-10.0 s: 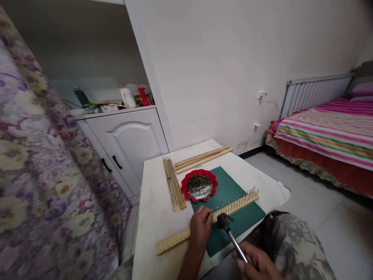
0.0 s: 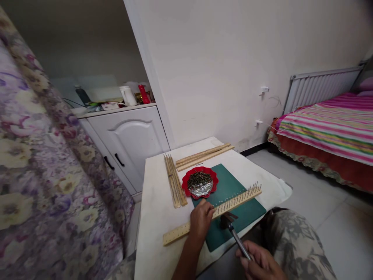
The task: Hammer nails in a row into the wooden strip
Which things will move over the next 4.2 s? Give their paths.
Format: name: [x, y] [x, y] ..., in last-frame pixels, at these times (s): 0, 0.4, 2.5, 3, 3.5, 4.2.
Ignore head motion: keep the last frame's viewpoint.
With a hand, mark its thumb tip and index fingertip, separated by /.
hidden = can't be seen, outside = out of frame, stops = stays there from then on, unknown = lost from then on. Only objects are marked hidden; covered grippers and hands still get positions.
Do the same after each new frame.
claw hammer: hidden [227, 224] hidden [236, 246] [236, 245] [239, 239]
left hand: [213, 210]/[214, 213] [211, 211]/[212, 214] [203, 190]/[205, 191] [208, 216]/[212, 218] [211, 214]/[215, 217] [216, 212]/[216, 217]

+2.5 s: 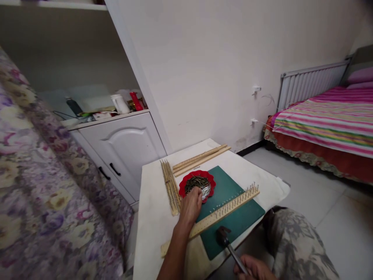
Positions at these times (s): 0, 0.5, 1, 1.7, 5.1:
claw hammer: hidden [236, 254] [236, 253] [238, 246] [236, 254]
left hand: [200, 196]/[202, 197] [207, 223]/[211, 225] [209, 220]/[214, 224] [214, 218]/[215, 224] [200, 218]/[205, 219]

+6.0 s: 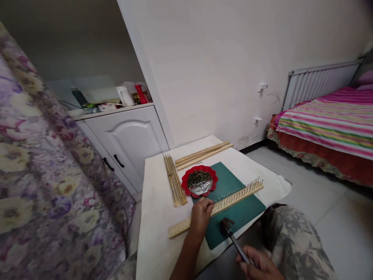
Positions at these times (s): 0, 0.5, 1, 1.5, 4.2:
claw hammer: [235, 243] [235, 242] [235, 238] [225, 217] hidden
left hand: [212, 205]/[214, 208] [214, 204]/[217, 206] [215, 204]/[218, 208] [215, 205]/[217, 205] [202, 188]/[202, 188]

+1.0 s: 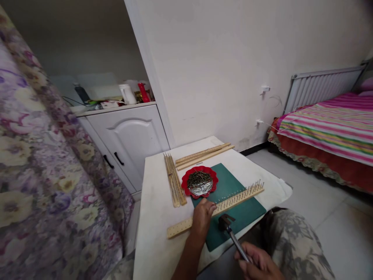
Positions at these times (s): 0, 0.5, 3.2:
claw hammer: [235, 240] [225, 219] hidden
left hand: [216, 205]/[218, 209] [215, 206]/[217, 207] [202, 189]/[203, 189]
right hand: [238, 261]/[238, 264] [222, 224]/[223, 227] unknown

